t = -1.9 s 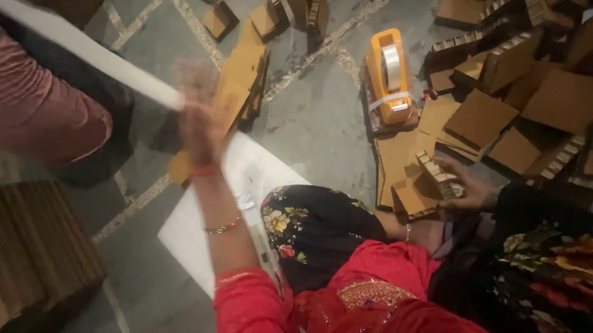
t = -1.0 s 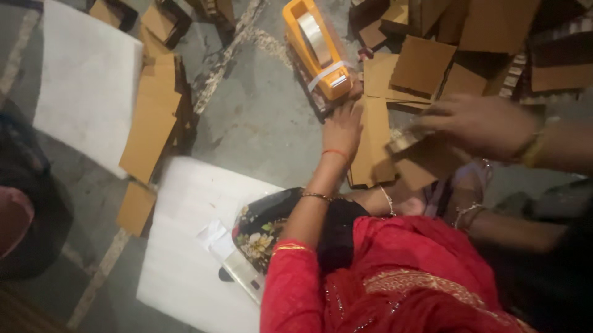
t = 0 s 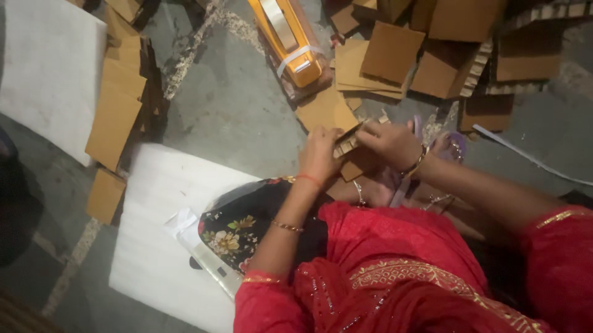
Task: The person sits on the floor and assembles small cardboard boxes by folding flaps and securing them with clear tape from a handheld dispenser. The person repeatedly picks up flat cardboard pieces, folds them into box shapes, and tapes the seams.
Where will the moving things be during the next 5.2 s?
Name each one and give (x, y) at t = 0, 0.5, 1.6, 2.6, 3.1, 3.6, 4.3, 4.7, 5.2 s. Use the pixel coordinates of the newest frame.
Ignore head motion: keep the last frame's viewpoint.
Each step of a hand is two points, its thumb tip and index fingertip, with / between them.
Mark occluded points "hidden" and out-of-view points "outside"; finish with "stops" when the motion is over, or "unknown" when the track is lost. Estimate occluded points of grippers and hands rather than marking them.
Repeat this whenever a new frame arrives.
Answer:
honeycomb cardboard corner piece: (354, 153) (351, 142) (345, 136) (354, 132) (338, 144) (318, 122) (304, 105) (281, 105) (309, 112)
long flat cardboard strip: (347, 134) hidden hidden (393, 149) (391, 161) (367, 130) (364, 101) (340, 99) (368, 108)
left hand: (347, 155)/(340, 127) (332, 133)/(341, 120) (305, 132)/(317, 109) (328, 147)/(323, 115) (318, 148)/(320, 117) (308, 130)/(309, 112) (289, 110)/(300, 104) (271, 114)/(279, 102) (298, 115)/(292, 95)
right hand: (368, 142)/(358, 133) (362, 145)/(366, 130) (416, 176)/(421, 168) (338, 225)/(357, 209) (338, 232)/(353, 210) (320, 217)/(333, 198) (345, 226)/(354, 205) (361, 194)/(372, 178) (362, 185)/(367, 176)

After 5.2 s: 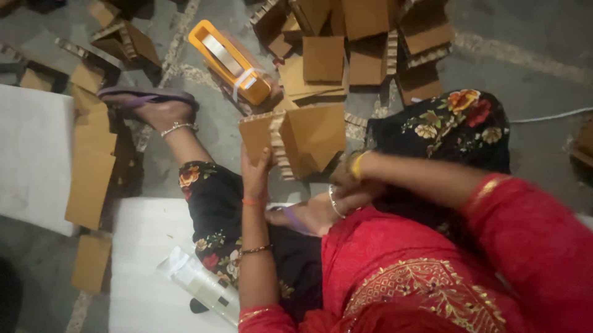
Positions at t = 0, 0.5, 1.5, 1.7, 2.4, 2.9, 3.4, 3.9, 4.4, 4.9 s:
honeycomb cardboard corner piece: (276, 143) (281, 141) (286, 143) (283, 143) (284, 138) (301, 147) (300, 153) (297, 153) (291, 173) (290, 153)
long flat cardboard strip: (324, 128) (318, 134) (323, 134) (320, 132) (317, 122) (350, 160) hidden hidden hidden hidden
flat cardboard square: (293, 78) (293, 78) (293, 78) (293, 78) (293, 78) (293, 78) (293, 78) (296, 94) (285, 153) (298, 158)
honeycomb cardboard corner piece with tan facing: (323, 60) (323, 60) (323, 60) (323, 60) (323, 60) (323, 60) (317, 70) (300, 40) stops
left hand: (267, 148)/(257, 134) (271, 148)/(258, 138) (277, 148)/(258, 138) (274, 147)/(254, 137) (274, 146)/(251, 135) (289, 149)/(282, 128) (281, 159)/(278, 139) (279, 161)/(274, 142) (276, 154)/(270, 142) (278, 164)/(275, 146)
right hand: (341, 196)/(343, 188) (429, 79)/(416, 56) (437, 129)/(441, 135) (442, 125)/(444, 127) (461, 125)/(462, 118) (445, 67)/(447, 50) (338, 97)/(307, 61) (320, 118)/(308, 93) (310, 170)/(306, 139) (297, 164)/(302, 139)

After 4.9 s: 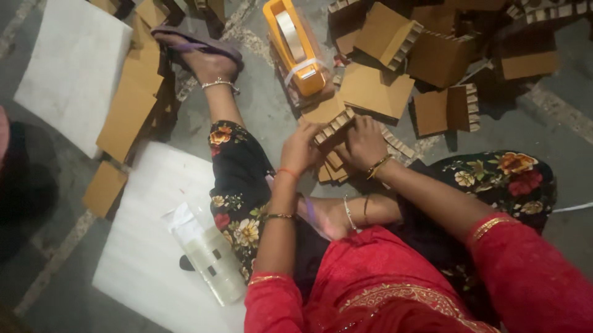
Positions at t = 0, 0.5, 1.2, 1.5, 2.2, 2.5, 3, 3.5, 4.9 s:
honeycomb cardboard corner piece: (334, 137) (334, 133) (337, 123) (337, 123) (337, 128) (348, 140) (312, 114) (334, 131) (341, 126)
flat cardboard square: (345, 143) (339, 141) (331, 138) (327, 135) (333, 142) hidden hidden hidden hidden
left hand: (320, 143)/(324, 125) (323, 141)/(323, 123) (315, 123)/(320, 107) (315, 121)/(321, 106) (313, 124)/(324, 106) (330, 139)/(340, 130) (311, 126)/(292, 124) (320, 138)/(311, 110) (321, 124)/(331, 106)
right hand: (336, 149)/(349, 128) (331, 148)/(345, 130) (325, 68)/(332, 69) (349, 122)/(357, 130) (321, 89)/(323, 87) (351, 117)/(348, 113) (327, 135)/(341, 100) (352, 124)/(343, 109) (334, 85)/(339, 81)

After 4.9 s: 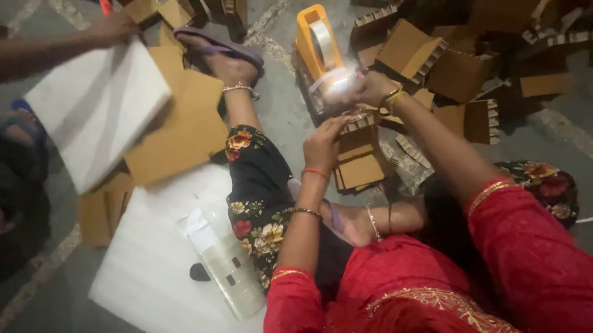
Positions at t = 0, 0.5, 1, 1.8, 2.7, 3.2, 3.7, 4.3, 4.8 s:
honeycomb cardboard corner piece: (357, 139) (349, 144) (346, 140) (355, 134) (352, 142) (375, 141) outside hidden hidden
honeycomb cardboard corner piece with tan facing: (410, 51) (410, 51) (410, 51) (410, 51) (410, 51) (410, 51) (410, 51) (398, 102) hidden
left hand: (336, 137)/(348, 119) (355, 150)/(354, 129) (331, 139)/(334, 123) (339, 134)/(338, 119) (333, 135)/(335, 120) (358, 153)/(356, 139) (347, 158)/(346, 151) stops
right hand: (347, 101)/(351, 97) (368, 133)/(364, 114) (354, 101)/(353, 93) (363, 133)/(370, 137) (341, 98)/(350, 85) (397, 117)/(388, 112) (453, 32)/(448, 16) (434, 114)/(425, 99) (392, 13)/outside

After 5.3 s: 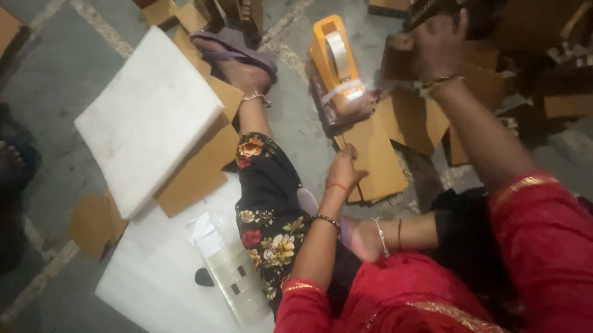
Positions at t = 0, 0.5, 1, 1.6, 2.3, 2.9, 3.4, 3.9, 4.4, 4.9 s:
honeycomb cardboard corner piece: (406, 57) (366, 171) (365, 176) (363, 160) (361, 157) (367, 157) (378, 156) (380, 153) (383, 163) (359, 137)
long flat cardboard strip: (372, 157) (360, 132) (357, 151) (359, 146) (363, 139) hidden hidden hidden hidden (377, 138)
flat cardboard square: (415, 120) (415, 120) (415, 120) (406, 111) (383, 164) (372, 177) (382, 172) (380, 173) (385, 178) hidden
left hand: (366, 173)/(353, 154) (343, 156)/(340, 136) (351, 175)/(348, 147) (345, 163)/(344, 145) (348, 162)/(345, 147) (362, 159)/(358, 145) (359, 158)/(363, 137) (357, 155)/(367, 140) (362, 157)/(375, 141) (348, 149)/(338, 145)
right hand: (425, 43)/(418, 38) (386, 157)/(374, 150) (373, 161)/(363, 141) (399, 127)/(405, 107) (361, 170)/(387, 145) (386, 154)/(388, 143) (362, 95)/(367, 99) (390, 143)/(401, 129) (374, 128)/(381, 126) (401, 133)/(393, 126)

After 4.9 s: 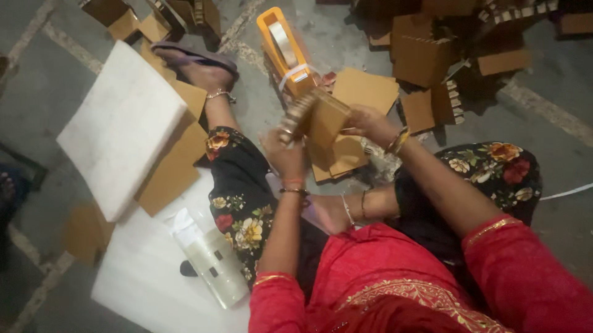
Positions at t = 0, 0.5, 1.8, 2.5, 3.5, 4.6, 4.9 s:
honeycomb cardboard corner piece: (313, 122) (330, 135) (332, 138) (337, 145) (338, 132) (362, 139) (421, 187)
long flat cardboard strip: (328, 120) hidden hidden hidden hidden (362, 128) hidden
left hand: (300, 135)/(290, 132) (318, 151)/(307, 149) (313, 139)/(319, 121) (325, 140)/(327, 121) (330, 136)/(320, 116) (347, 149)/(343, 131) (327, 141)/(326, 137)
right hand: (349, 113)/(344, 108) (348, 126)/(340, 112) (326, 114)/(330, 102) (344, 142)/(337, 119) (345, 137)/(345, 139) (392, 134)/(384, 125) (408, 154)/(402, 143)

